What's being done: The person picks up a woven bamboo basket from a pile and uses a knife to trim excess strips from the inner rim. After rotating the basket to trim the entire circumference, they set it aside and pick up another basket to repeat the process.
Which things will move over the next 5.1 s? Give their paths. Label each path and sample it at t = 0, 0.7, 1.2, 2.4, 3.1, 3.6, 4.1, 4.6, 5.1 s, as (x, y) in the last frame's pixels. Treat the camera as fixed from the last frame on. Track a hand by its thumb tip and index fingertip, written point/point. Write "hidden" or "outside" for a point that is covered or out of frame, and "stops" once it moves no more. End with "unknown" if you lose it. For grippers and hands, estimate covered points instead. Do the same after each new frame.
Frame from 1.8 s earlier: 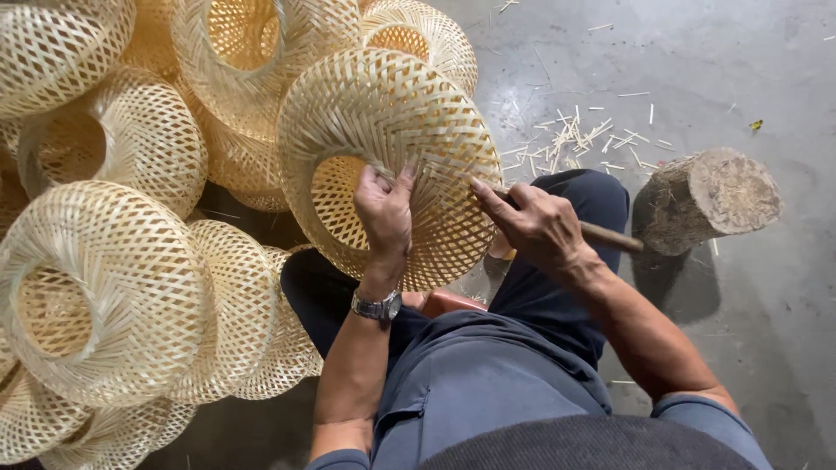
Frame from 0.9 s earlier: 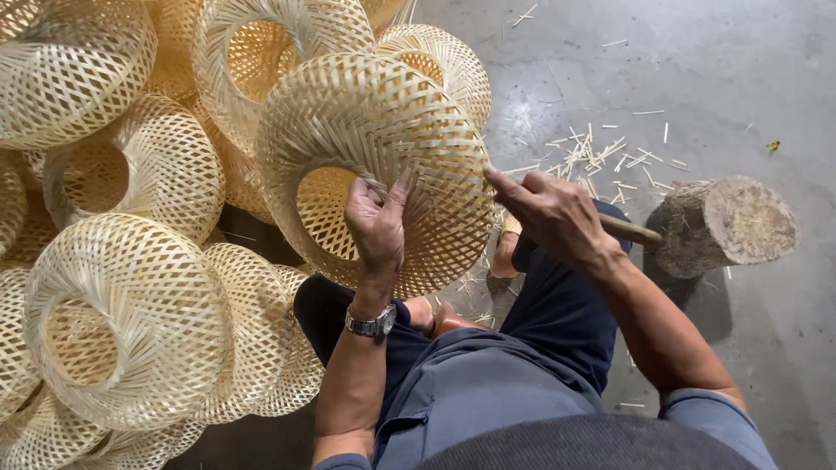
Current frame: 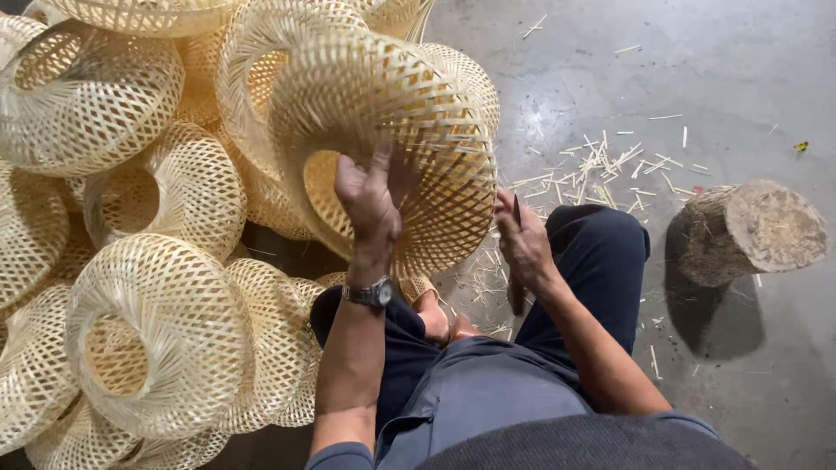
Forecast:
woven bamboo basket: (384, 154) (369, 176) (349, 178) (350, 177) (367, 163) (379, 141) (374, 164) (361, 167) (364, 175)
knife with a long brown handle: (517, 255) (506, 245) (520, 221) (506, 235) (513, 256) (514, 241) (506, 239) (499, 238) (495, 239)
left hand: (381, 153)/(372, 156) (383, 161)/(372, 157) (383, 170)/(370, 158) (381, 177)/(367, 172) (374, 166)/(364, 160) (387, 170)/(383, 150) (393, 170)/(383, 163) (394, 181)/(383, 169) (392, 184)/(381, 174)
right hand: (504, 217)/(497, 204) (463, 191)/(471, 176) (482, 188)/(490, 167) (476, 203)/(476, 167) (496, 203)/(488, 176) (467, 218)/(473, 173) (473, 198)/(492, 161) (463, 198)/(470, 172) (463, 197)/(475, 178)

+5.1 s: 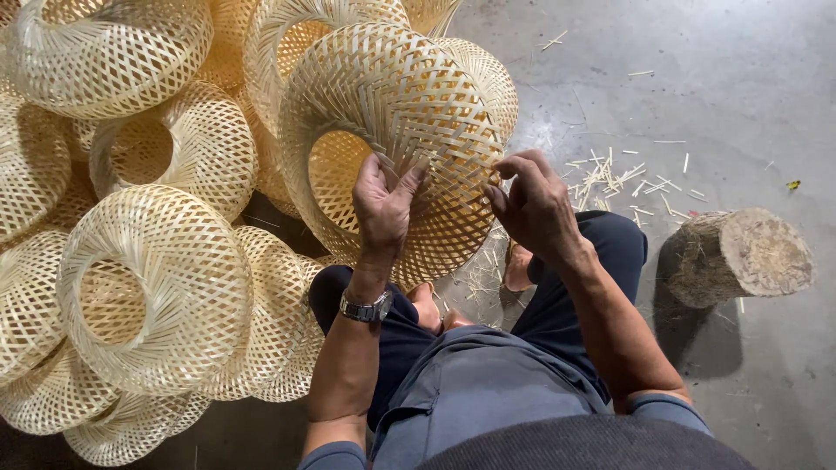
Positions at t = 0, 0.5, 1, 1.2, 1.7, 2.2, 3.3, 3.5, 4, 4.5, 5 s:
woven bamboo basket: (391, 153) (380, 150) (373, 140) (384, 126) (380, 142) (374, 148) (388, 161) (391, 160) (376, 143) (386, 152) (370, 147)
knife with a long brown handle: (515, 232) (511, 236) (510, 238) (533, 220) (520, 266) (518, 231) (508, 244) (524, 245) (532, 219) (520, 255) (518, 261)
left hand: (418, 166)/(408, 154) (424, 175)/(414, 157) (423, 180)/(411, 163) (406, 159)/(393, 143) (415, 152)/(389, 141) (400, 162)/(375, 149) (403, 162)/(394, 160) (407, 160)/(396, 159) (418, 188)/(406, 172) (406, 158)/(388, 140) (413, 177)/(392, 152)
right hand: (487, 188)/(502, 170) (470, 197)/(484, 172) (481, 191)/(499, 163) (493, 197)/(505, 166) (509, 214)/(499, 217) (488, 201)/(492, 159) (476, 211)/(476, 192) (508, 199)/(495, 184) (488, 191)/(506, 146) (517, 193)/(495, 187) (502, 214)/(490, 225)

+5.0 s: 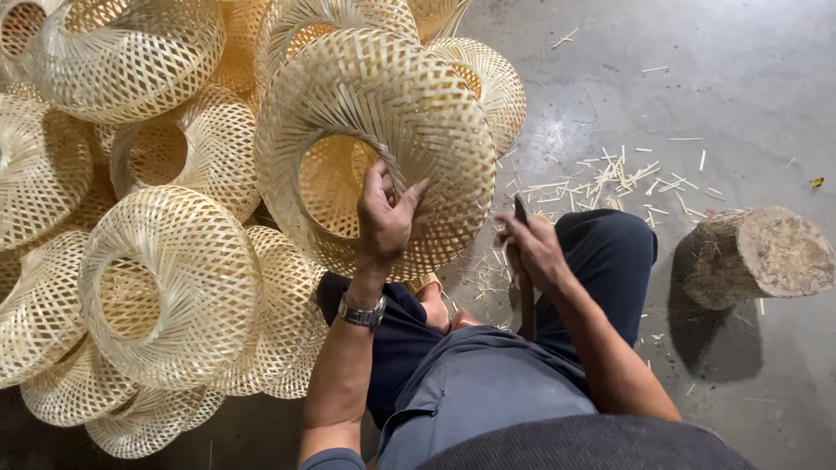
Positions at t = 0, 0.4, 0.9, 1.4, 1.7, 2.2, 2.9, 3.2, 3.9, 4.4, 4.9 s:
woven bamboo basket: (376, 155) (392, 149) (390, 165) (364, 164) (364, 168) (361, 176) (360, 177) (367, 181) (384, 177) (392, 165) (382, 157)
knife with a long brown handle: (525, 265) (526, 231) (530, 246) (493, 225) (491, 224) (507, 230) (492, 227) (497, 236) (560, 221) (544, 251) (512, 233)
left hand: (419, 183)/(398, 159) (425, 219)/(420, 186) (419, 170)/(399, 175) (420, 175)/(394, 177) (421, 175)/(395, 180) (422, 177)/(397, 186) (429, 181)/(406, 188) (428, 184)/(404, 187) (427, 187)/(407, 188) (430, 163)/(409, 159) (437, 172)/(419, 162)
right hand: (509, 218)/(497, 229) (494, 209)/(500, 178) (511, 213)/(509, 185) (458, 206)/(474, 156) (452, 207)/(465, 154) (469, 196)/(473, 157) (451, 205)/(460, 158) (455, 209)/(458, 168) (529, 162)/(539, 127) (525, 192)/(520, 174) (472, 208)/(499, 146)

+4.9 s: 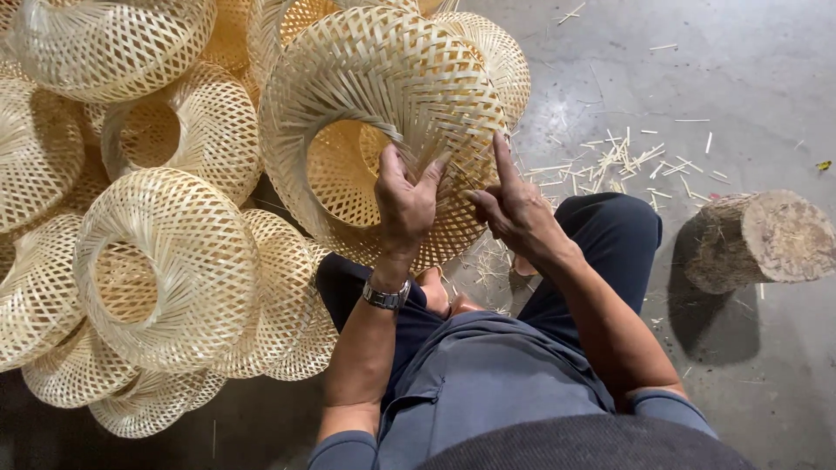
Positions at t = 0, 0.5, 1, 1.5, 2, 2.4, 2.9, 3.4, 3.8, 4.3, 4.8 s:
woven bamboo basket: (383, 140) (384, 147) (378, 149) (376, 157) (379, 165) (378, 160) (379, 165) (369, 165) stops
knife with a long brown handle: (516, 222) (514, 218) (512, 231) (498, 239) (558, 226) (517, 227) stops
left hand: (441, 157)/(421, 145) (440, 159)/(420, 147) (432, 156)/(412, 152) (442, 164)/(418, 167) (429, 163)/(408, 165) (431, 165)/(411, 162) (432, 167)/(410, 168) (424, 169)/(402, 168) stops
right hand: (475, 195)/(505, 131) (484, 188)/(507, 134) (477, 207)/(502, 151) (460, 195)/(482, 140) (550, 149)/(574, 111) (482, 203)/(507, 148) (476, 198)/(494, 147) (473, 204)/(487, 154) (474, 204)/(495, 151) (467, 200)/(482, 150) (475, 201)/(490, 148)

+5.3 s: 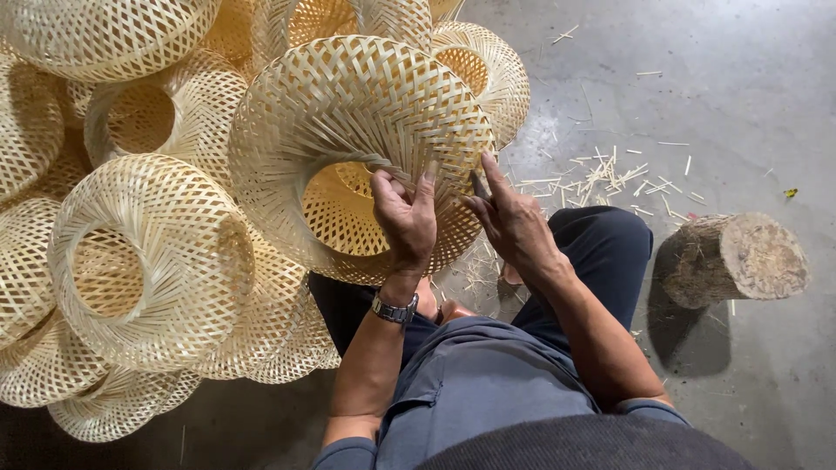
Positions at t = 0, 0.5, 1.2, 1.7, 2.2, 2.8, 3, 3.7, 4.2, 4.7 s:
woven bamboo basket: (362, 159) (384, 169) (394, 163) (391, 165) (388, 164) (372, 156) (372, 158) (387, 159) stops
knife with a long brown handle: (509, 230) (514, 234) (556, 234) (526, 234) (550, 225) (524, 244) (523, 244) (541, 237) (526, 236) (525, 233)
left hand: (430, 171)/(408, 172) (430, 172)/(410, 170) (412, 169)/(396, 170) (415, 169)/(398, 168) (408, 171)/(391, 170) (410, 174)/(389, 172) (407, 174)/(387, 174) (384, 167)/(369, 162) stops
right hand: (467, 204)/(490, 150) (475, 208)/(475, 169) (530, 200)/(544, 155) (482, 218)/(486, 162) (509, 189)/(521, 145) (482, 203)/(497, 156) (484, 199)/(493, 159) (513, 195)/(515, 164) (489, 211)/(500, 159) (489, 200)/(498, 160)

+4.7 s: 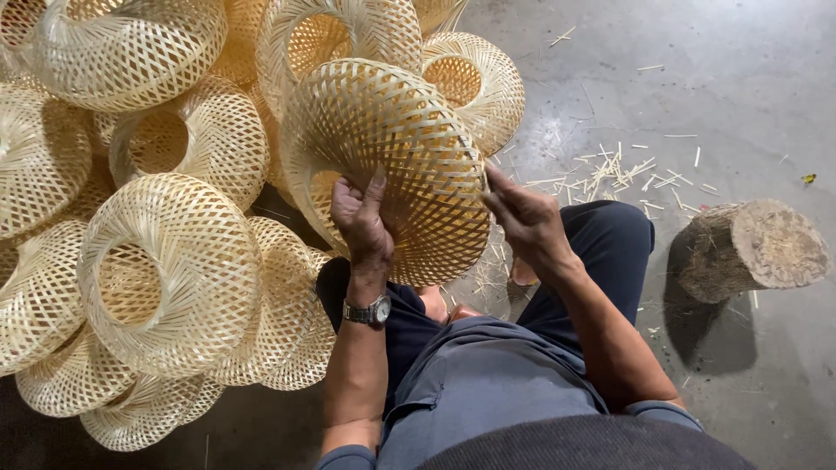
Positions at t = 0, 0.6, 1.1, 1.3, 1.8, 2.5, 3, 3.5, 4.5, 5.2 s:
woven bamboo basket: (384, 170) (385, 168) (379, 166) (369, 158) (353, 155) (354, 166) (353, 161) (371, 177) (375, 189) (359, 165)
knife with a long brown handle: (521, 231) (522, 238) (528, 231) (518, 230) (519, 230) (534, 225) (527, 233) (520, 241) (536, 229) (549, 243)
left hand: (377, 175)/(367, 172) (378, 176)/(367, 167) (398, 185)/(382, 178) (408, 191)/(392, 183) (416, 196)/(397, 191) (422, 199)/(402, 193) (425, 204)/(405, 196) (430, 202)/(409, 196) (426, 202)/(407, 200) (431, 210)/(410, 201)
right hand: (484, 200)/(490, 161) (479, 218)/(481, 168) (486, 207)/(499, 160) (475, 211)/(494, 153) (476, 209)/(494, 149) (492, 203)/(504, 152) (485, 209)/(500, 155) (479, 210)/(482, 171) (506, 189)/(506, 163) (487, 221)/(503, 157)

